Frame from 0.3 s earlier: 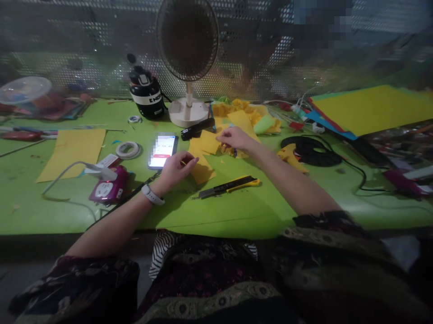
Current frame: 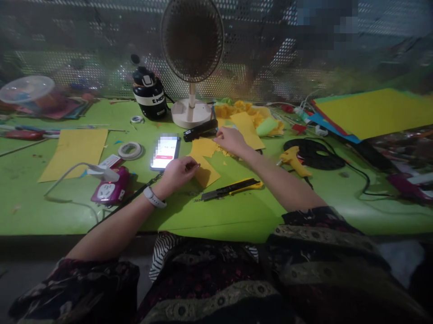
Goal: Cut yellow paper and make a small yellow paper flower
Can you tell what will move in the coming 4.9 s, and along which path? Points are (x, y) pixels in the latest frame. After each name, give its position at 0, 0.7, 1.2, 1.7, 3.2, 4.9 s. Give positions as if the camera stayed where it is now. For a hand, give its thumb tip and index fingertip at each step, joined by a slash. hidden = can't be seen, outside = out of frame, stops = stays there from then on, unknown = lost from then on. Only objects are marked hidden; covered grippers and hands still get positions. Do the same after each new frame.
short yellow paper strip: (206, 171) (202, 170) (196, 163) (200, 162) (207, 166) (211, 171)
left hand: (199, 166)/(197, 169) (191, 155)/(190, 152) (195, 153)/(194, 153) (204, 163)/(205, 161) (206, 165)/(209, 167) (209, 169)/(205, 180)
right hand: (213, 140)/(215, 140) (205, 170)/(210, 168) (207, 157)/(206, 158) (207, 168)/(209, 172) (209, 166)/(222, 175) (214, 161)/(219, 169)

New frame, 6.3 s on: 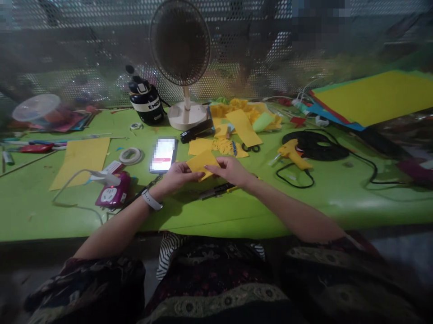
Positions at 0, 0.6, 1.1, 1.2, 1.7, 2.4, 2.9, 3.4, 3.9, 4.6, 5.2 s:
short yellow paper strip: (202, 165) (196, 166) (200, 158) (201, 158) (205, 157) (202, 158) (196, 160) (196, 162) (205, 156) (201, 165) (198, 161)
left hand: (204, 176)/(203, 172) (205, 177)/(202, 168) (202, 178)/(200, 164) (201, 177)/(199, 162) (197, 173)/(196, 159) (203, 175)/(200, 158) (198, 172)/(195, 156) (202, 175)/(199, 154) (188, 151)/(187, 148) (195, 165)/(189, 146) (192, 160)/(188, 147)
right hand: (202, 168)/(212, 173) (199, 170)/(217, 177) (204, 165)/(218, 173) (204, 164)/(217, 173) (207, 159)/(220, 169) (203, 177)/(209, 176) (213, 167)/(216, 168) (204, 171)/(212, 174) (211, 164)/(218, 166) (210, 174)/(215, 174) (230, 193)/(229, 185)

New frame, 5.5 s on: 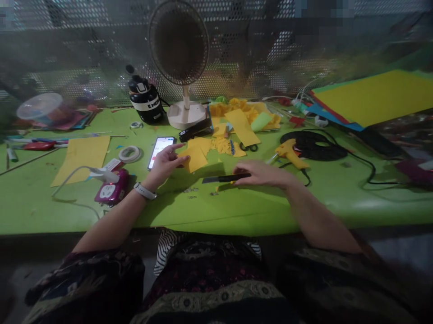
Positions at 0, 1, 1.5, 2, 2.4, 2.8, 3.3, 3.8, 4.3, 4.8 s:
black and yellow utility knife: (231, 178) (231, 166) (230, 168) (232, 167) (233, 167) (232, 166) (232, 166) (232, 166) (231, 169) (230, 171)
short yellow paper strip: (195, 158) (199, 170) (206, 174) (208, 171) (209, 171) (209, 171) (209, 171) (204, 171) stops
left hand: (188, 158)/(184, 145) (193, 168)/(190, 159) (198, 180)/(208, 170) (202, 178)/(208, 167) (201, 178)/(207, 166) (200, 178)/(207, 166) (200, 176)/(207, 165) (192, 173)/(204, 165) stops
right hand: (232, 183)/(233, 178) (231, 171)/(226, 168) (231, 171)/(225, 169) (234, 170)/(228, 168) (234, 169)/(228, 169) (233, 169)/(226, 168) (233, 170)/(228, 166) (233, 170)/(227, 167) (231, 173)/(227, 171) (229, 176)/(224, 174)

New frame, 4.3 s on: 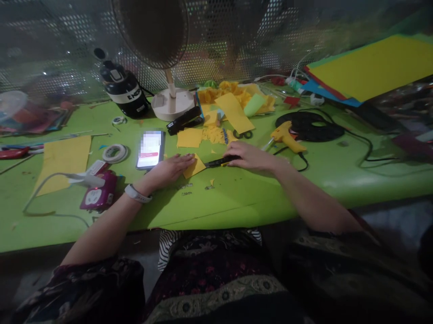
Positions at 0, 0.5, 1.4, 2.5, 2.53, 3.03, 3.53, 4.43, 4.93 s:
black and yellow utility knife: (226, 159) (224, 163) (210, 171) (206, 183) stops
short yellow paper strip: (195, 167) (194, 167) (192, 168) (185, 172) (185, 172) (185, 137) (186, 138) (186, 138) hidden
long yellow paper strip: (235, 112) (235, 112) (235, 112) (235, 112) (235, 112) (235, 112) (230, 109) (161, 142) (179, 160)
left hand: (184, 168)/(197, 160) (184, 167)/(197, 160) (184, 168)/(198, 160) (178, 154)/(181, 137) (178, 154)/(181, 137) (180, 155)/(181, 138) (182, 157)/(184, 141) (175, 148)/(181, 147) (181, 149)/(190, 149)
right hand: (226, 164)/(222, 162) (224, 168)/(220, 165) (215, 174)/(211, 172) (195, 172)/(196, 165) (196, 171)/(196, 165) (194, 132)/(198, 123) (226, 122)/(235, 114) (173, 172)/(173, 170) (201, 171)/(189, 172)

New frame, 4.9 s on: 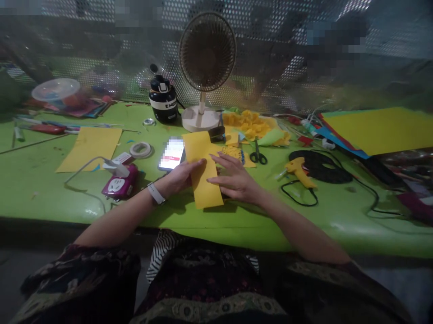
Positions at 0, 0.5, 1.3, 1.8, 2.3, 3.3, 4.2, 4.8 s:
long yellow paper strip: (203, 169) (207, 158) (213, 168) (219, 167) stops
left hand: (206, 160)/(212, 161) (200, 154)/(212, 161) (214, 187)/(217, 178) (212, 175)/(211, 165) (213, 174)/(213, 164) (213, 174)/(213, 167) (211, 171)/(210, 163) (211, 170)/(209, 161)
right hand: (219, 184)/(208, 182) (215, 177)/(218, 180) (217, 172)/(222, 173) (220, 168)/(228, 175) (220, 168)/(228, 175) (218, 169)/(227, 175) (217, 170)/(224, 176) (217, 170)/(223, 174)

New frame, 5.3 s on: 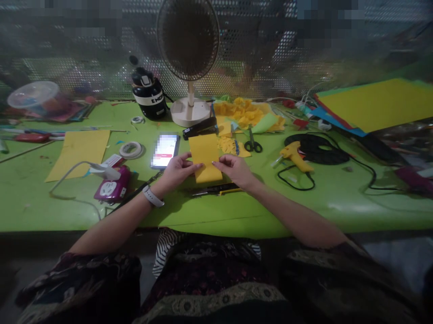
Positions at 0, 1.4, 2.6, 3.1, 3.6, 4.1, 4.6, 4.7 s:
long yellow paper strip: (206, 159) (202, 164) (197, 164) (196, 161) (196, 162) (196, 166) stops
left hand: (203, 166)/(201, 157) (198, 168)/(198, 159) (195, 168)/(190, 157) (198, 178)/(205, 172) (184, 183)/(207, 175) (191, 187)/(204, 177) (196, 199)/(203, 186) (192, 201)/(200, 188)
right hand: (209, 164)/(217, 167) (210, 167)/(209, 163) (197, 203)/(196, 179) (197, 210)/(195, 180) (212, 208)/(203, 179) (208, 207)/(202, 178) (206, 202)/(203, 179) (206, 202)/(203, 179)

